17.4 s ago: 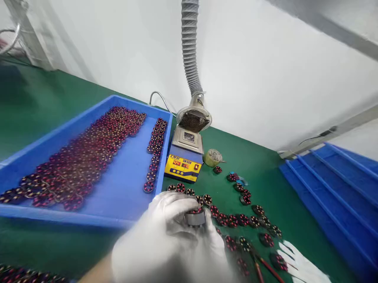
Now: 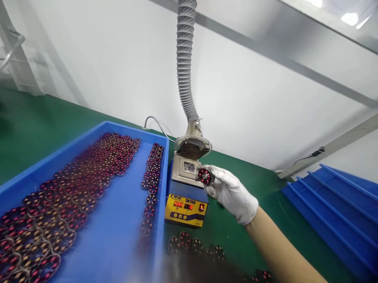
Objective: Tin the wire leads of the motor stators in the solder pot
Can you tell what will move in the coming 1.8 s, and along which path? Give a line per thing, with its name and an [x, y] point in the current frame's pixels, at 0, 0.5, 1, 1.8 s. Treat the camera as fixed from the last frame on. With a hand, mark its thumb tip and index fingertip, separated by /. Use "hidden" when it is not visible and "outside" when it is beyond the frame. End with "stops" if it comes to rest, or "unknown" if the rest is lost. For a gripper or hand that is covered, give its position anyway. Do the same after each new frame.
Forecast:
round copper-wound motor stator: [205, 176] [132, 190] [113, 182] [92, 206]
right hand: [210, 171]/[206, 171] [138, 192]/[145, 181] [107, 185]/[110, 180] outside

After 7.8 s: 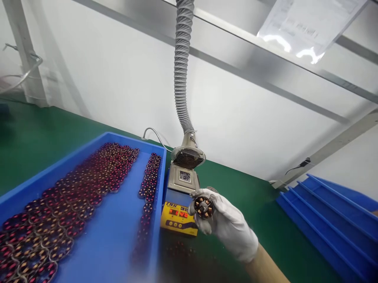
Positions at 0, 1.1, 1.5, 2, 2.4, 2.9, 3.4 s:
round copper-wound motor stator: [203, 207] outside outside hidden [116, 281] [105, 199] [102, 209]
right hand: [213, 197]/[196, 193] outside/[198, 266] [194, 270]/[175, 252] outside/[147, 274] [134, 276]/[133, 240] [100, 207]/[102, 201] outside

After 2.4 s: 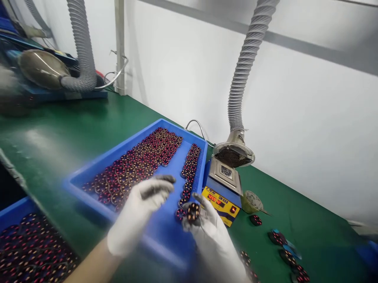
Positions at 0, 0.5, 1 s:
round copper-wound motor stator: [193, 212] [163, 169] [172, 172]
left hand: [172, 192]/[175, 187] [180, 254]/[179, 254] [180, 281]/[192, 271]
right hand: [199, 218]/[192, 199] [158, 173]/[159, 170] [232, 262]/[225, 247]

